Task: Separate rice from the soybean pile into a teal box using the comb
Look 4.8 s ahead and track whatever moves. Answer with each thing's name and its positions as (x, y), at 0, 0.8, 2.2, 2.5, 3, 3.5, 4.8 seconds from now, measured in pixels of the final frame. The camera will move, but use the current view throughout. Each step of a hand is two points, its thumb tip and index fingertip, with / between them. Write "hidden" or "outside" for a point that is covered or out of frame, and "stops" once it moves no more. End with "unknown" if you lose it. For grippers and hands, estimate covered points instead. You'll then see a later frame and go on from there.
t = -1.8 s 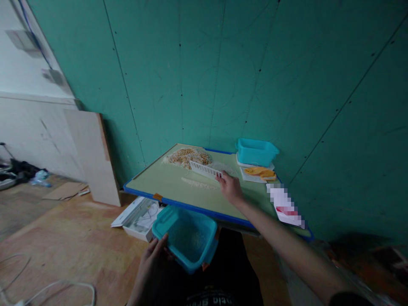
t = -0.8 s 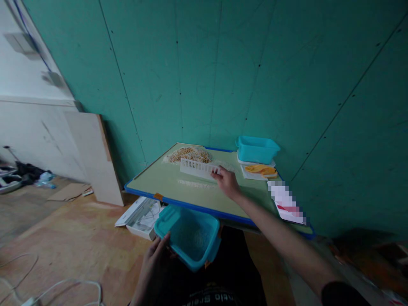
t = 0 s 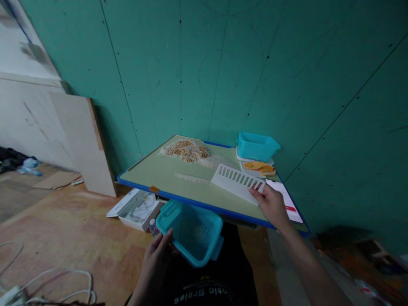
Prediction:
white slotted comb scraper: (238, 183) (207, 178) (198, 183) (196, 184) (205, 177) (243, 183) (192, 181)
teal plastic box with orange clips: (190, 233) (186, 224) (183, 222) (184, 224) (184, 224) (186, 226) (179, 220)
left hand: (174, 230)/(175, 231) (170, 220)/(170, 225) (164, 218)/(164, 225) (166, 218)/(168, 225) (167, 219)/(168, 225) (167, 219)/(168, 225) (162, 215)/(161, 225)
right hand: (250, 188)/(250, 189) (220, 182)/(221, 183) (209, 183)/(211, 182) (207, 184)/(210, 183) (217, 179)/(219, 178) (253, 187)/(254, 187) (203, 181)/(206, 180)

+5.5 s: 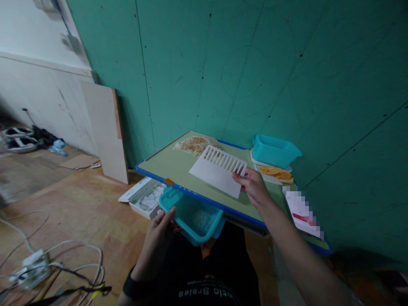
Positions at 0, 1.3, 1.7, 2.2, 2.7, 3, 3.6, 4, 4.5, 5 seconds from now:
white slotted comb scraper: (219, 171) (213, 169) (205, 171) (198, 176) (197, 176) (210, 165) (209, 161) (196, 173) stops
teal plastic box with orange clips: (193, 216) (187, 211) stops
left hand: (176, 208)/(174, 215) (170, 206)/(170, 214) (169, 204)/(168, 213) (172, 204)/(170, 214) (170, 205)/(170, 212) stops
right hand: (230, 174)/(232, 173) (222, 172)/(224, 171) (216, 172)/(217, 172) (209, 177)/(211, 178) (207, 177)/(210, 177) (220, 168)/(222, 167) (218, 163)/(220, 162) (207, 174)/(210, 174) stops

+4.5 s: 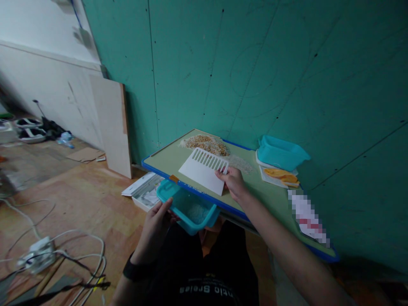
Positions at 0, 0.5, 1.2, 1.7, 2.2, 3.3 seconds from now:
white slotted comb scraper: (204, 171) (203, 174) (216, 168) (267, 179) (252, 170) (220, 156)
teal plastic box with orange clips: (189, 207) (189, 208) (189, 208) (193, 220) stops
left hand: (173, 199)/(172, 209) (173, 199)/(172, 209) (173, 201)/(172, 210) (177, 213)/(175, 221) stops
right hand: (213, 173)/(216, 172) (213, 175)/(216, 174) (228, 171)/(229, 170) (278, 187)/(278, 193) (261, 175)/(261, 176) (229, 160)/(230, 160)

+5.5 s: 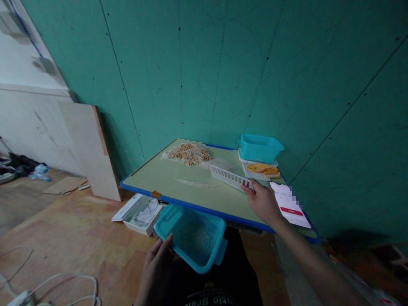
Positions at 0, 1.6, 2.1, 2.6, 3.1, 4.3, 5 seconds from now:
white slotted comb scraper: (231, 179) (212, 187) (207, 190) (252, 168) (269, 171) (204, 183) (199, 187)
teal plastic box with orange clips: (191, 237) hidden (190, 230) (190, 230) (190, 230) (187, 227) (187, 227)
right hand: (245, 185)/(244, 188) (223, 187)/(225, 186) (219, 190)/(222, 189) (266, 172)/(265, 167) (281, 174)/(281, 172) (215, 180)/(218, 182) (211, 186)/(214, 186)

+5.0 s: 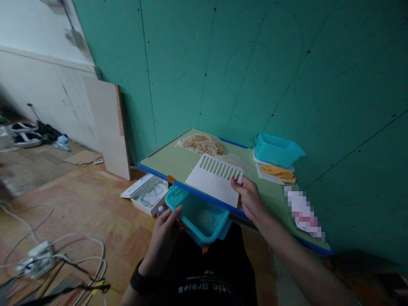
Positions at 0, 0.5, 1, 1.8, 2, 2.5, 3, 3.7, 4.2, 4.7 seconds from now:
white slotted comb scraper: (215, 179) (235, 167) (225, 176) (207, 177) (206, 177) (231, 169) (213, 162) (196, 173) (201, 175) (217, 171)
teal plastic box with orange clips: (198, 215) (191, 212) (191, 212) (191, 211) (191, 211) (184, 208) (181, 205) (182, 204) (184, 205) (184, 209)
right hand: (228, 180)/(229, 181) (244, 170)/(246, 171) (235, 174)/(238, 178) (218, 176)/(220, 179) (217, 176)/(219, 178) (241, 170)/(243, 170) (222, 162)/(224, 165) (206, 173)/(210, 175) (211, 174)/(215, 176) (229, 174)/(230, 175)

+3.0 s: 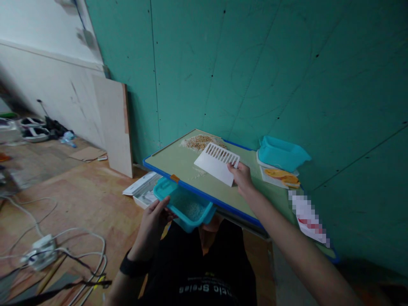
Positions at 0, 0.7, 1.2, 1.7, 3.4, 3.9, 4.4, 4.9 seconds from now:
white slotted comb scraper: (217, 163) (200, 173) (205, 176) (221, 172) (226, 158) (216, 157) (210, 159) (222, 158)
teal plastic box with orange clips: (184, 204) (185, 204) (187, 205) (187, 208) (190, 219) (194, 220) (197, 223) hidden
left hand: (171, 198)/(168, 208) (170, 196)/(169, 205) (172, 198)/(169, 209) (172, 201)/(169, 211) (175, 213)/(173, 218) (179, 213)/(179, 217) (183, 217)/(181, 220) unknown
right hand: (226, 163)/(228, 166) (210, 173)/(214, 176) (215, 174)/(218, 177) (233, 175)/(234, 176) (234, 162)/(235, 163) (225, 160)/(226, 161) (221, 162)/(221, 164) (230, 163)/(231, 163)

